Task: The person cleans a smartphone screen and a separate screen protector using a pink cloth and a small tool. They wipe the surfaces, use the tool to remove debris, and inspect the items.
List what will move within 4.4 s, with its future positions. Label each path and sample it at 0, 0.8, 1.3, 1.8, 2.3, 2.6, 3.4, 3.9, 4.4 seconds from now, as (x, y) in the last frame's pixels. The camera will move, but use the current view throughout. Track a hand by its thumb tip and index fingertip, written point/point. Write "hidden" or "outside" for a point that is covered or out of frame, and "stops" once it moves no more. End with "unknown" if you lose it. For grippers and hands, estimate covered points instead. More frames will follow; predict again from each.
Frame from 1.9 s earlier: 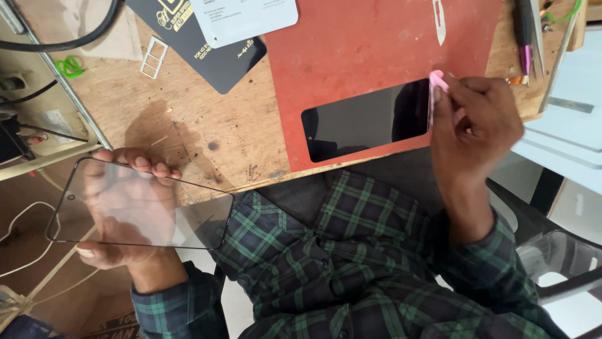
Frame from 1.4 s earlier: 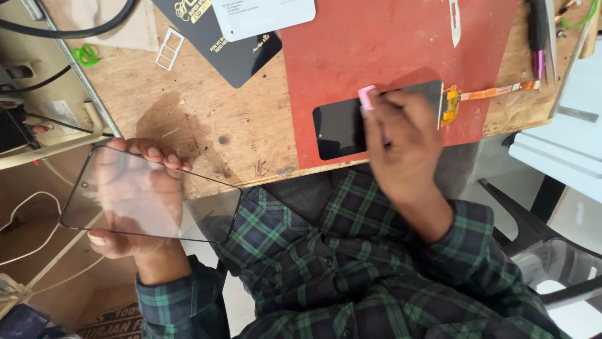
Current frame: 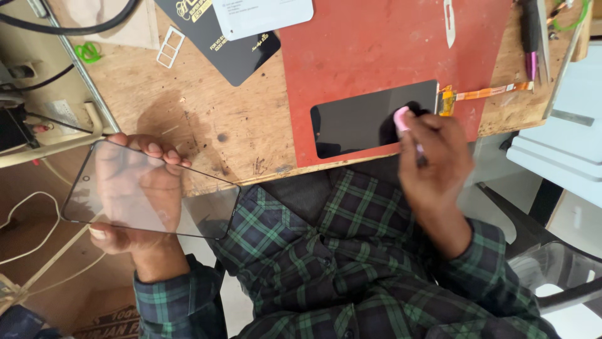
pink cleaning cloth: (403, 120) (246, 233) (190, 130) (143, 93) stops
black-bordered glass screen protector: (150, 192) (146, 199) (80, 301) (138, 270) (127, 278) (129, 279) (123, 273) stops
left hand: (93, 232)/(126, 153) (76, 237)/(117, 159) outside/(13, 251) (66, 328)/(92, 203) (62, 331)/(87, 205) (69, 330)/(90, 201) (67, 327)/(82, 208) (65, 334)/(78, 211) (77, 333)/(78, 215)
right hand: (405, 132)/(408, 114) (254, 241)/(240, 230) (230, 185)/(211, 158) (232, 277)/(223, 275) (219, 310)/(211, 301) (217, 313)/(213, 304) (217, 307)/(213, 296) (221, 301)/(214, 288) (227, 292)/(215, 283)

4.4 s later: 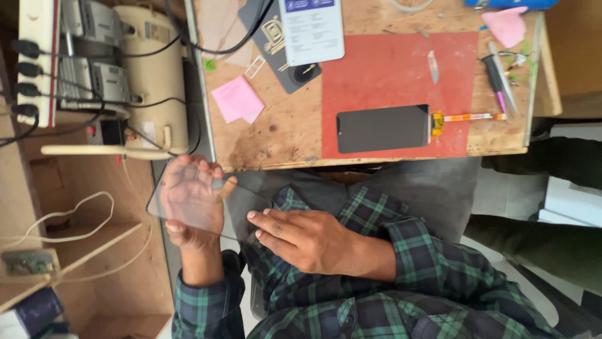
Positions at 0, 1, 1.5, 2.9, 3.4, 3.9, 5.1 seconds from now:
black-bordered glass screen protector: (209, 202) (214, 196) (210, 197) (218, 204) (222, 202) (193, 221) (198, 224)
clear plastic backing film: hidden hidden hidden (254, 226) (242, 174) outside (411, 11)
left hand: (174, 224)/(189, 158) (181, 223)/(186, 157) (176, 223)/(185, 159) (193, 227)/(199, 168) (234, 220)/(216, 168) (164, 239)/(176, 170) (166, 257)/(170, 178)
right hand: (269, 243)/(262, 231) (272, 236)/(269, 225) (272, 240)/(268, 228) (276, 228)/(277, 224) (304, 109)/(306, 101) outside (391, 167)/(399, 111)

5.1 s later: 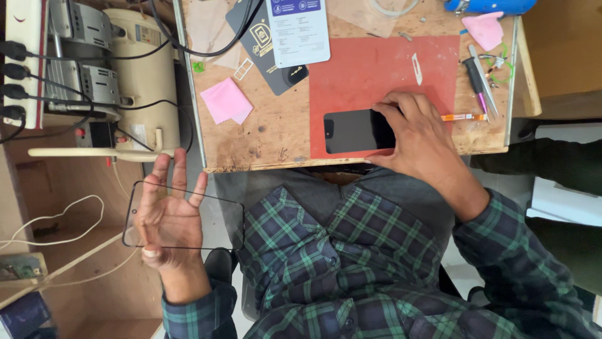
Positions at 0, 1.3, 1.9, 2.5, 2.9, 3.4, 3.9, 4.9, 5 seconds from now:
phone display panel with orange flex cable: (367, 130) (410, 238) (401, 136) (373, 121) (429, 121) hidden hidden (492, 54) (496, 55)
black-bordered glass screen protector: (183, 218) (218, 205) (235, 192) (227, 197) (224, 192) (220, 196) (225, 205) (363, 221) (364, 219)
left hand: (152, 250)/(155, 175) (189, 220)/(202, 154) (203, 217)/(196, 143) (189, 228)/(188, 149) (186, 225)/(186, 145) (181, 226)/(180, 147) (180, 234)/(194, 152) (346, 252)/(377, 192) (344, 249)/(376, 189)
right hand: (372, 160)/(376, 106) (458, 209)/(393, 225) (437, 129)/(377, 128) (421, 117)/(362, 107) (455, 138)/(379, 105) (544, 196)/(407, 128) (503, 118)/(394, 90) (483, 76)/(381, 51) (483, 77)/(382, 51)

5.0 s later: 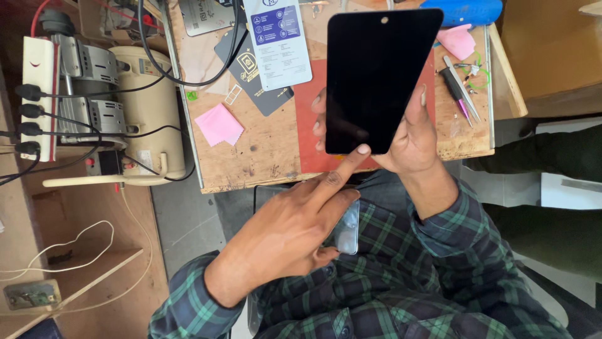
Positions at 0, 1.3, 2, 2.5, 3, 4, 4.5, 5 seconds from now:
phone display panel with orange flex cable: (374, 83) (375, 82) (381, 82) (275, 185) (246, 222) (242, 232) stops
black-bordered glass screen protector: (341, 227) (338, 235) (200, 214) (218, 219) (194, 228) (197, 240) (201, 241) (202, 242)
left hand: (326, 257)/(350, 197) (330, 266)/(353, 205) (195, 250)/(144, 168) (204, 260)/(185, 177) (202, 279)/(194, 188) (217, 290)/(206, 206) (220, 290)/(212, 204) (214, 287)/(214, 197)
right hand: (428, 89)/(342, 71) (427, 86)/(343, 71) (424, 101)/(357, 68) (280, 228)/(283, 169) (248, 258)/(246, 209) (244, 269)/(240, 222) (245, 264)/(240, 220) (249, 259)/(238, 222)

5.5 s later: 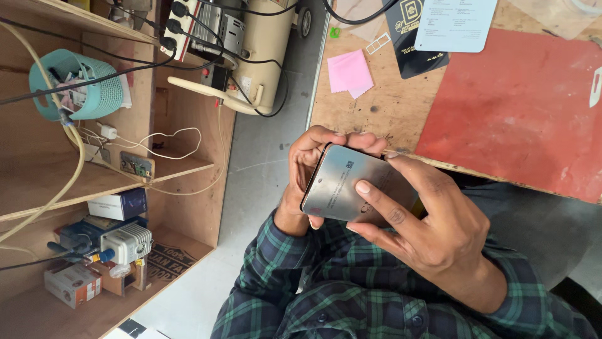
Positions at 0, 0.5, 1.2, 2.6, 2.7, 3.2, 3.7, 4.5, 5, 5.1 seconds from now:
left hand: (315, 225)/(342, 140) (315, 225)/(341, 142) (313, 223)/(341, 144) (310, 226)/(336, 148) (308, 228)/(335, 147) (308, 228)/(333, 144) (308, 228)/(331, 145) (308, 228)/(329, 151) stops

